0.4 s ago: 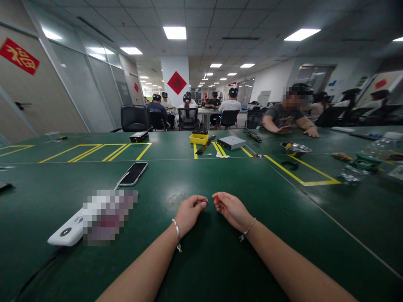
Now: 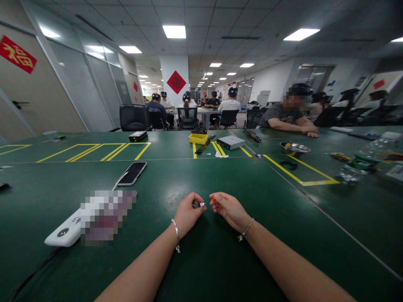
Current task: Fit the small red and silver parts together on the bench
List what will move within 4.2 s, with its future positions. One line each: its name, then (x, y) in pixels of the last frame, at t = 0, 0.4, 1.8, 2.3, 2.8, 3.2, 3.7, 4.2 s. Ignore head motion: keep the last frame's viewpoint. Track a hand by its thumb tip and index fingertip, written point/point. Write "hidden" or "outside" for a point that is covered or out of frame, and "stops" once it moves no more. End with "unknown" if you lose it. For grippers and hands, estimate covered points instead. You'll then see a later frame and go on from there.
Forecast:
small red plastic cap: (212, 201) (207, 203) hidden hidden (343, 208) hidden hidden hidden
small silver metal connector: (200, 205) (201, 203) (300, 193) (314, 199) (335, 208) hidden hidden hidden
left hand: (204, 208)/(203, 204) (206, 206)/(203, 206) (199, 210)/(201, 204) (200, 211)/(202, 205) (203, 215)/(204, 193) (203, 214)/(206, 196) (204, 215)/(206, 200) (203, 215)/(206, 200)
right hand: (215, 196)/(212, 198) (208, 203)/(207, 202) (302, 192)/(300, 191) (325, 197)/(332, 196) (211, 212)/(205, 200) (305, 188)/(315, 189) (324, 203)/(336, 205) (312, 193)/(313, 193)

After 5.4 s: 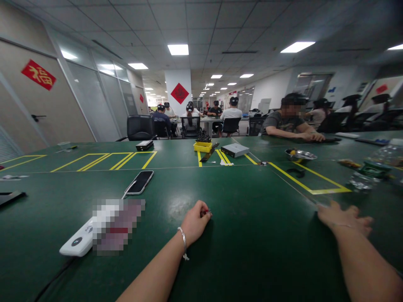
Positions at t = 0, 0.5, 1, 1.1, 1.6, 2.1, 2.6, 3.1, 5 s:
small red plastic cap: hidden hidden hidden hidden (218, 203) (220, 207) (219, 210) (212, 212) hidden
left hand: (209, 214)/(209, 213) (208, 214)/(210, 209) (210, 215)/(212, 209) (210, 215)/(211, 210) (210, 213)/(211, 211) (208, 208)/(210, 209) (209, 216)/(208, 211) (207, 215)/(207, 214) (214, 225)/(214, 215)
right hand: (320, 205)/(331, 204) (327, 209)/(339, 208) (323, 210)/(320, 208) (304, 203)/(301, 201) (218, 201)/(217, 200) (222, 202)/(219, 204) (218, 204)/(217, 206) (212, 208)/(214, 211) (345, 213)/(341, 212)

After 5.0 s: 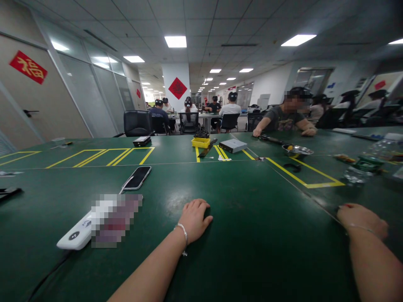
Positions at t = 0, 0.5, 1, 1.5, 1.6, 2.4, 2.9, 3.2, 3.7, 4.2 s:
small red plastic cap: hidden (344, 209) (344, 209) (344, 209) (344, 209) (344, 209) hidden hidden hidden (224, 196)
small silver metal connector: hidden (341, 209) (341, 209) (328, 209) hidden hidden hidden hidden (207, 205) (206, 208)
right hand: (338, 206)/(334, 204) (294, 187)/(298, 179) (254, 194)/(250, 184) (334, 210)/(327, 206) (334, 211)/(327, 207) (216, 213)/(212, 212) unknown

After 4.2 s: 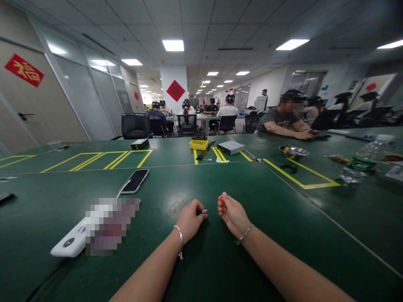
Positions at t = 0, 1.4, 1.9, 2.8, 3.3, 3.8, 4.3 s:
small red plastic cap: (221, 199) (214, 207) (213, 210) (211, 211) (213, 210) (211, 208) (205, 208)
left hand: (205, 215)/(204, 212) (203, 204)/(204, 209) (205, 211)/(203, 209) (203, 213)/(203, 208) (206, 214)/(205, 208) (207, 214)/(207, 208) (203, 211)/(204, 209)
right hand: (222, 193)/(220, 200) (214, 208)/(214, 204) (214, 205)/(211, 209) (214, 214)/(212, 208) (214, 207)/(213, 205) (213, 208)/(213, 204) (211, 206)/(205, 207)

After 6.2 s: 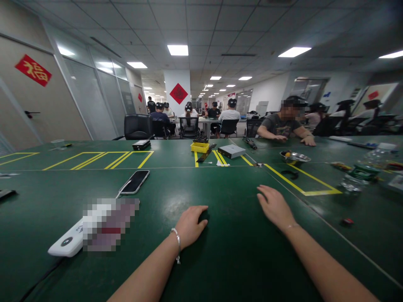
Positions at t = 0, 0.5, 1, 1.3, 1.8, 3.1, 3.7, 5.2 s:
small red plastic cap: (349, 221) (349, 221) (349, 221) (349, 221) (349, 221) hidden hidden (213, 210)
small silver metal connector: (344, 222) (344, 222) (324, 214) (294, 213) (225, 212) (204, 213) (202, 212) (199, 208)
left hand: (206, 221)/(209, 208) (206, 222)/(211, 208) (205, 222)/(211, 212) (206, 222)/(211, 211) (210, 221)/(210, 216) (204, 210)/(204, 219) (204, 213)/(206, 212) (201, 211)/(202, 210)

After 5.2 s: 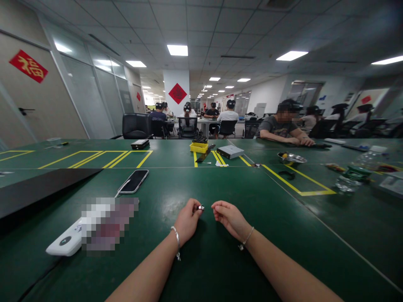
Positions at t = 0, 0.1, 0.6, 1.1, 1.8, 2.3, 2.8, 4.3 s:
left hand: (200, 211)/(202, 209) (199, 208)/(202, 209) (201, 208)/(203, 211) (202, 213)/(203, 210) (202, 214)/(203, 211) (202, 212)/(204, 210) (202, 214)/(204, 210) (207, 217)/(206, 213)

